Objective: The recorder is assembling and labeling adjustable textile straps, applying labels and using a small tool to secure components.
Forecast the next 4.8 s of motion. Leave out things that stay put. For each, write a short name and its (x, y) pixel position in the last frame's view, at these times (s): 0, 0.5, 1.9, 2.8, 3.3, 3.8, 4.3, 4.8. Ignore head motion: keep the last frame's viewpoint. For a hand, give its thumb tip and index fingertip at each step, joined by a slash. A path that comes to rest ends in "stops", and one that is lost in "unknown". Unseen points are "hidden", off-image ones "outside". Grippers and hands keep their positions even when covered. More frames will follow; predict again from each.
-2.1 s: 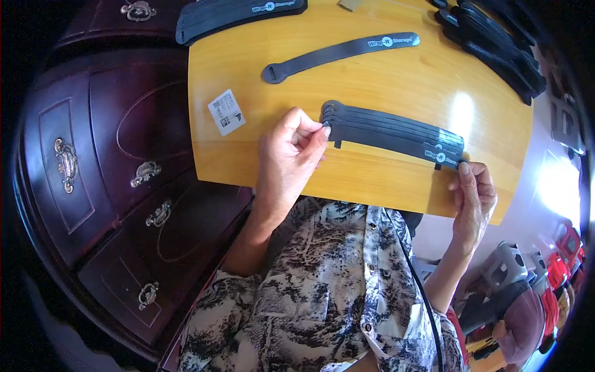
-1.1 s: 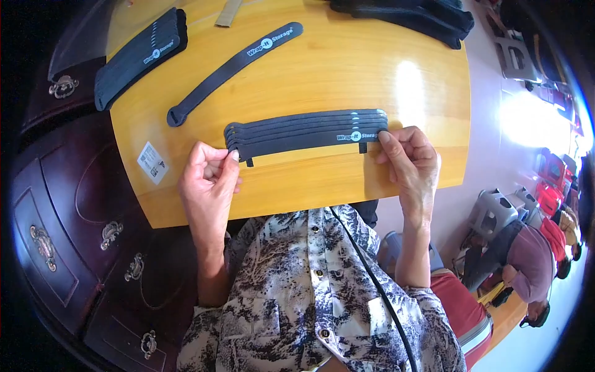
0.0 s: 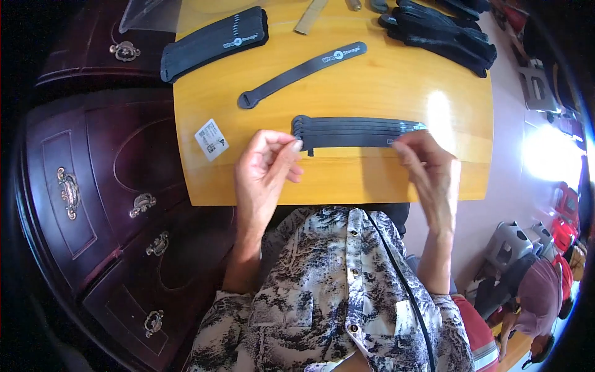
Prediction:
thin stack of black logo straps: (299, 72) (299, 72) (313, 71) (289, 78) (289, 78) (308, 56) (310, 51) (317, 59)
left hand: (297, 143)/(292, 140) (324, 122)/(323, 126) (291, 114)/(275, 93) outside outside (269, 119)/(274, 120) (288, 121)/(292, 116) (331, 111)/(314, 68)
right hand: (398, 145)/(399, 148) (363, 129)/(371, 141) (357, 147)/(357, 138) (452, 247)/(456, 226) (457, 210)/(465, 197) (300, 94)/(302, 79) (299, 86)/(303, 78) (331, 102)/(337, 92)

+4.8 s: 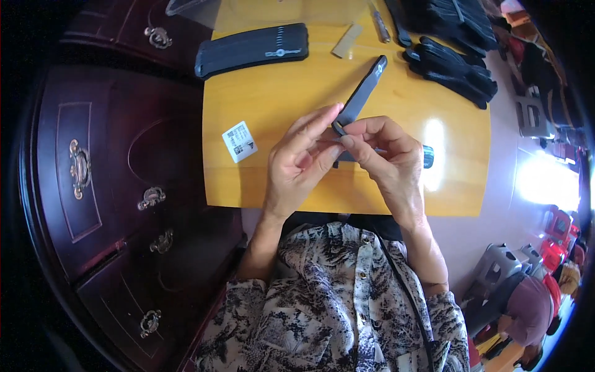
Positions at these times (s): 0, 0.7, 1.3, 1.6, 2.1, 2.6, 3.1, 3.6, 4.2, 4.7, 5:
thin stack of black logo straps: (361, 96) (420, 116) (421, 100) (405, 85) (395, 93) (371, 102) (362, 102) (344, 125) (377, 104) (405, 145) (429, 171)
black logo strap: hidden hidden hidden hidden hidden hidden hidden hidden hidden (445, 95) (489, 108)
left hand: (343, 151)/(335, 105) (364, 150)/(368, 121) (366, 132)/(377, 100) (360, 127)/(380, 101) (363, 143)/(377, 115) (328, 147)/(324, 128) (306, 132)/(310, 124) (312, 128)/(315, 120) (308, 128)/(317, 126) (338, 163)/(347, 163) (342, 187)/(350, 183)
right hand: (347, 142)/(351, 133) (380, 158)/(382, 149) (391, 134)/(391, 129) (390, 130)/(401, 125) (384, 144)/(388, 141) (340, 147)/(349, 141) (336, 145)/(339, 140) (339, 136)/(342, 138) (324, 149)/(329, 107) (469, 70)/(450, 61) (520, 93)/(510, 83)

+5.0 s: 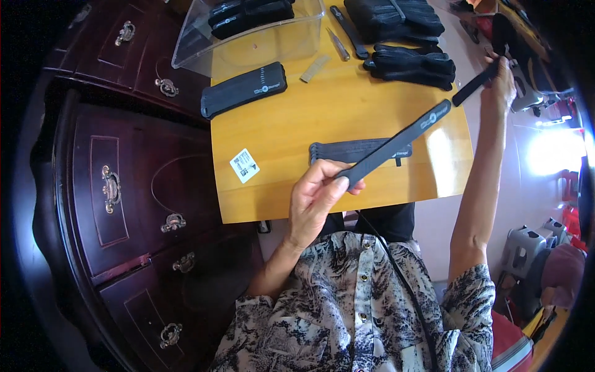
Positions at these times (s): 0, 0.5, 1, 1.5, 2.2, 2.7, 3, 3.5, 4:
thin stack of black logo straps: (394, 146) (334, 119) (317, 131) (310, 129) (309, 127) (311, 124) (305, 118) (297, 120) (295, 118)
black logo strap: (476, 84) (423, 114) stops
left hand: (340, 181)/(348, 178) (290, 164)/(291, 163) (283, 172)/(282, 166) (305, 164)/(304, 153) (316, 160)/(313, 153) (315, 161)/(311, 152) (304, 160)/(299, 150) (296, 163)/(288, 151) (295, 162)/(287, 149)
right hand: (503, 59)/(493, 53) (432, 113)/(430, 97) (400, 121)/(401, 106) (324, 161)/(320, 150) (334, 156)/(331, 147) (328, 157)/(331, 146) (313, 157)/(317, 150) (301, 161)/(305, 153) (299, 156)/(302, 150)

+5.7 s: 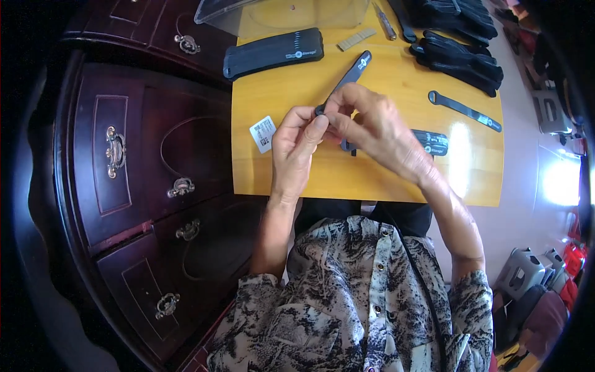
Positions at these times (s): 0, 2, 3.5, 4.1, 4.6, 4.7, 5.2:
thin stack of black logo straps: (346, 82) (329, 75) (324, 84) stops
black logo strap: hidden (532, 245) (379, 176) (381, 166) stops
left hand: (320, 118)/(326, 114) (292, 98)/(299, 100) (328, 162)/(334, 156) (323, 167)/(324, 160) (324, 165)/(325, 160) stops
right hand: (331, 121)/(333, 117) (575, 220)/(572, 210) (420, 195)/(420, 194) (439, 175)/(440, 175) (448, 174)/(446, 177) (448, 173)/(448, 178) (450, 173)/(452, 178)

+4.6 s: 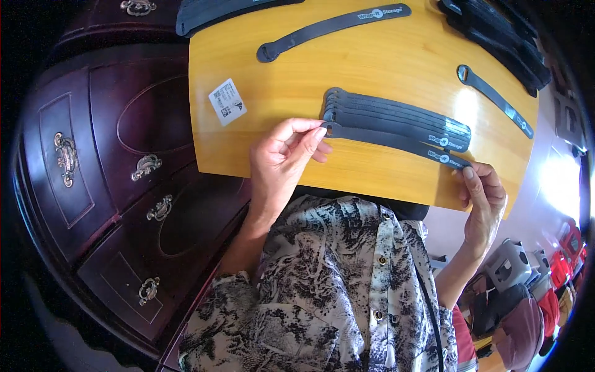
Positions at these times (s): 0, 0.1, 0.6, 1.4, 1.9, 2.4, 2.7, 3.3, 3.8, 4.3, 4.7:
left hand: (321, 134)/(322, 126) (321, 133)/(321, 125) (324, 131)/(322, 126) (325, 132)/(321, 136) (327, 130)/(322, 136) (329, 131)/(320, 137) stops
right hand: (470, 168)/(466, 170) (471, 168)/(468, 171) (472, 167)/(472, 172) (472, 168)/(472, 174) (472, 167)/(472, 174) (474, 169)/(474, 176) (472, 168)/(471, 174) (468, 164)/(466, 170) (465, 161)/(465, 170) stops

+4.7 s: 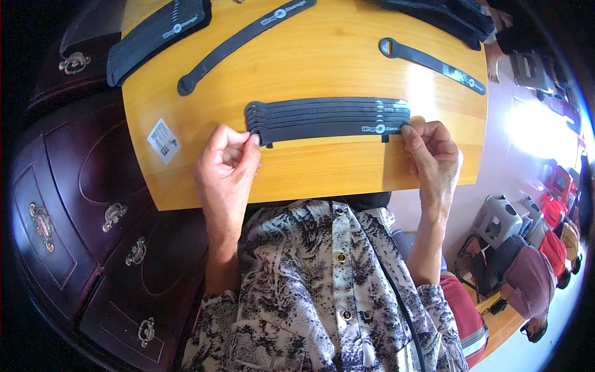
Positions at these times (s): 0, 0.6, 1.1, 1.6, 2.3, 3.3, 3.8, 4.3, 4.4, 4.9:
black logo strap: (435, 64) (435, 64) (435, 64) (435, 64) (360, 164) (325, 136) (329, 133) stops
left hand: (255, 139)/(247, 148) (252, 136)/(248, 139) (298, 134)/(297, 127) (294, 128)/(289, 126) (328, 173)/(328, 139) (253, 144)/(250, 136) (255, 140)/(251, 141) stops
right hand: (406, 127)/(409, 135) (407, 124)/(414, 132) (346, 118)/(357, 126) (411, 97)/(419, 98) (364, 165)/(368, 152) (396, 144)/(390, 139) (408, 137)/(405, 140) stops

